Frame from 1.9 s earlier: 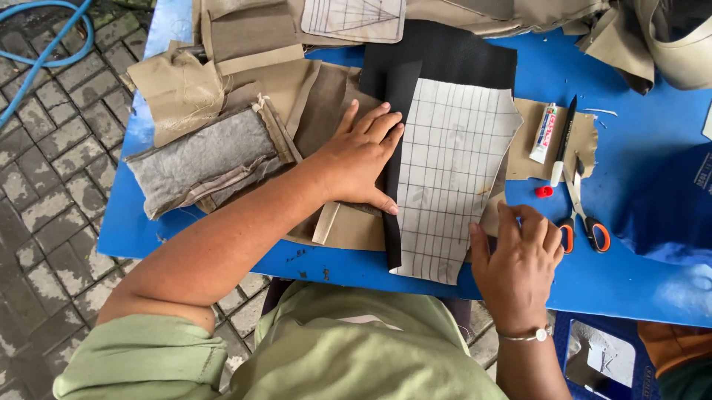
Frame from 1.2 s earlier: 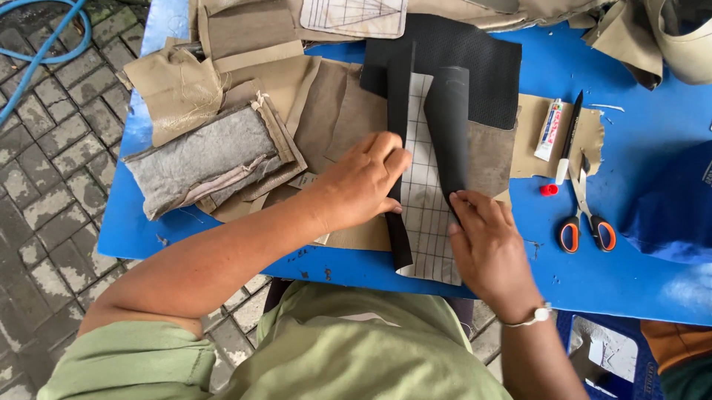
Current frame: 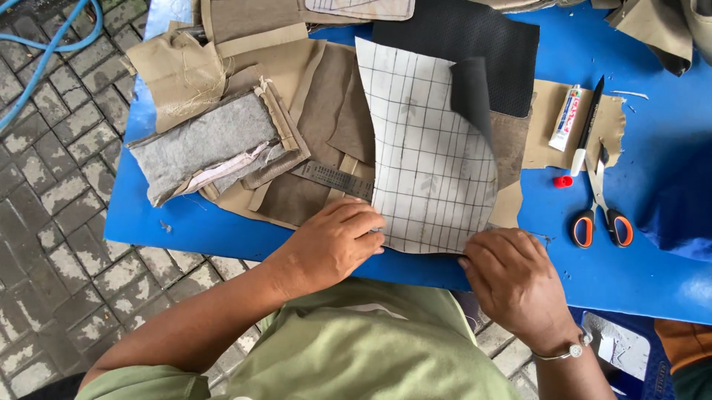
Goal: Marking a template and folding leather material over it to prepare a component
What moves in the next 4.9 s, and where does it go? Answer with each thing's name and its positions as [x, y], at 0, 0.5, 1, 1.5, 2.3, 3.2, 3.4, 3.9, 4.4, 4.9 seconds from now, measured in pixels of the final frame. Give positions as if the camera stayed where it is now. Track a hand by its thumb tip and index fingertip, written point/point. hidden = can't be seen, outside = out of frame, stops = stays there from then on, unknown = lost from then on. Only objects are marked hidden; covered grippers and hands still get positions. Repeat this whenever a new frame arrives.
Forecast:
black leather piece with white gridded backing: [428, 153] [442, 143] [442, 139] [440, 139] [440, 143] [437, 141] [438, 141] [432, 140] stops
left hand: [382, 243]/[374, 243] [386, 226]/[380, 225] [388, 223]/[393, 211] [391, 239]/[400, 224] [414, 256]/[440, 243] [430, 265]/[451, 246] [429, 264]/[452, 245] [430, 267]/[444, 247] [423, 257]/[439, 240] [417, 262]/[425, 241]
right hand: [464, 260]/[465, 250] [465, 233]/[467, 228] [445, 239]/[452, 215] [444, 248]/[441, 223] [460, 257]/[473, 236] [468, 263]/[516, 227] [468, 260]/[507, 223] [454, 249]/[479, 216] [459, 257]/[468, 227] [447, 236]/[448, 197]

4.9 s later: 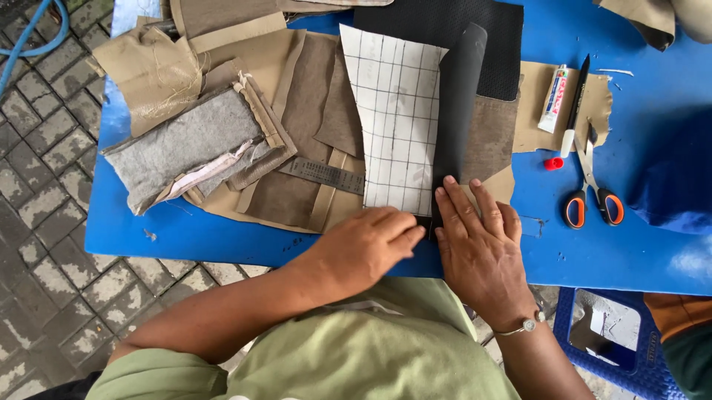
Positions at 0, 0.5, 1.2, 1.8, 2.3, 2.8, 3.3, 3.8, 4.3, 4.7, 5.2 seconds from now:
black leather piece with white gridded backing: [416, 131] [412, 131] [415, 129] [427, 120] [434, 127] [440, 130] [435, 127] [434, 124] [435, 127] [434, 122] [435, 115]
left hand: [412, 254]/[420, 232] [377, 230]/[370, 199] [381, 225]/[378, 185] [395, 227]/[396, 192] [404, 219]/[418, 196] [409, 229]/[410, 166] [408, 224]/[416, 187] [406, 255]/[401, 215] [403, 234]/[398, 217] [401, 208]/[401, 198] [392, 199]/[415, 187]
right hand: [441, 226]/[440, 187] [449, 235]/[387, 217] [453, 239]/[390, 215] [447, 240]/[400, 221] [435, 228]/[426, 191] [434, 226]/[436, 181] [427, 227]/[434, 209] [429, 247]/[432, 223] [435, 225]/[430, 205] [439, 198]/[442, 193] [440, 195]/[437, 189]

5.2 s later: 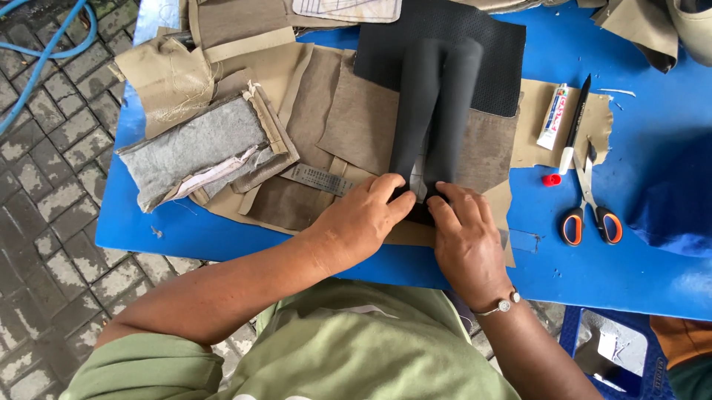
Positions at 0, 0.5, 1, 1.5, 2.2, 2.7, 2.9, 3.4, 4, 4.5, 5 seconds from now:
black leather piece with white gridded backing: [432, 128] [430, 130] [433, 130] [431, 127] [434, 118] [436, 117] [436, 114] [435, 102] [430, 101] [434, 93] [430, 93]
left hand: [388, 207]/[411, 197] [392, 191]/[411, 183] [398, 217]/[399, 193] [400, 205]/[401, 187] [407, 164]/[405, 160] [408, 185]/[406, 157] [402, 190]/[404, 157] [410, 167]/[400, 146] [414, 158]/[409, 134] [410, 134]/[408, 121] [412, 126]/[405, 119]
right hand: [433, 205]/[431, 200] [433, 194]/[436, 190] [431, 217]/[434, 194] [432, 205]/[432, 184] [443, 175]/[443, 167] [432, 190]/[437, 162] [436, 185]/[440, 163] [440, 159]/[442, 137] [440, 154]/[444, 137] [441, 136]/[448, 125] [439, 131]/[447, 111]

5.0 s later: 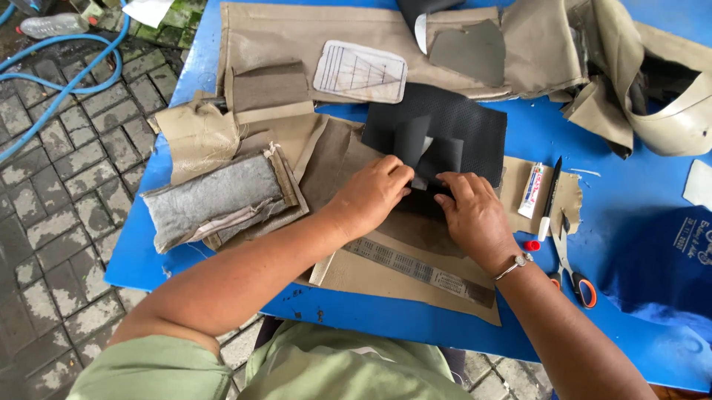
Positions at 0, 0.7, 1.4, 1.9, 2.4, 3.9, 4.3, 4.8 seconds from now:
black leather piece with white gridded backing: [426, 164] [427, 165] [425, 163] [425, 167] [426, 160] [428, 158] [424, 156] [423, 149]
left hand: [410, 191]/[404, 184] [405, 213]/[406, 192] [404, 210]/[407, 191] [400, 214]/[406, 191] [408, 195]/[403, 184] [410, 168]/[406, 166] [417, 164]/[404, 169] [410, 157]/[403, 153]
right hand: [433, 196]/[440, 180] [424, 218]/[427, 184] [420, 213]/[425, 182] [424, 213]/[427, 192] [431, 192]/[438, 174] [435, 184]/[438, 160] [431, 182]/[439, 167] [439, 167]/[443, 150]

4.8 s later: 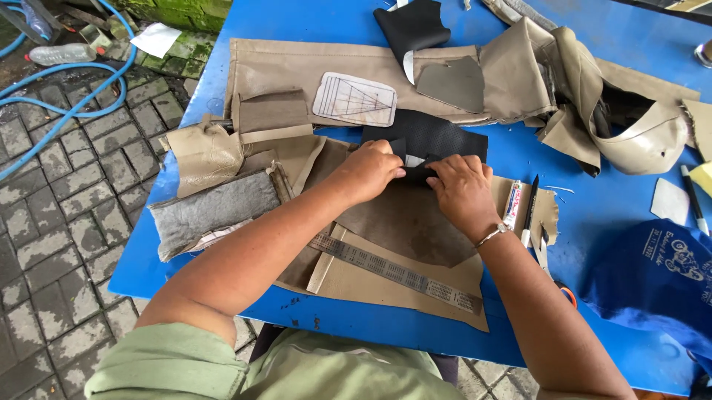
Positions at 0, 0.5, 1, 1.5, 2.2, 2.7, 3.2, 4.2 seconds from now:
black leather piece with white gridded backing: [414, 167] [418, 157] [418, 145] [419, 130] [426, 150] [403, 188] [408, 198] [404, 190]
left hand: [402, 173]/[395, 171] [409, 165]/[393, 161] [408, 143]/[399, 149] [410, 139]/[407, 132] [378, 112]/[381, 114] [329, 208]/[352, 188] [383, 298]/[398, 279] [359, 246]/[365, 242]
right hand: [428, 182]/[432, 168] [429, 161]/[431, 158] [427, 154]/[433, 149] [423, 128]/[437, 131] [430, 176]/[461, 139] [472, 172]/[464, 161] [392, 274]/[401, 228] [434, 266]/[430, 258]

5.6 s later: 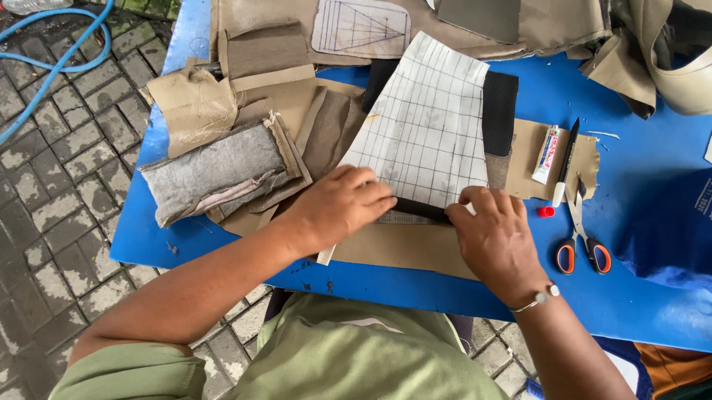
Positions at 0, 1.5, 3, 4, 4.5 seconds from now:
left hand: [373, 210]/[385, 206] [381, 244]/[382, 208] [398, 257]/[388, 206] [372, 223]/[375, 209] [370, 206]/[368, 204]
right hand: [459, 218]/[457, 217] [428, 244]/[420, 221] [447, 247]/[447, 220] [450, 244]/[443, 223] [450, 226]/[448, 219]

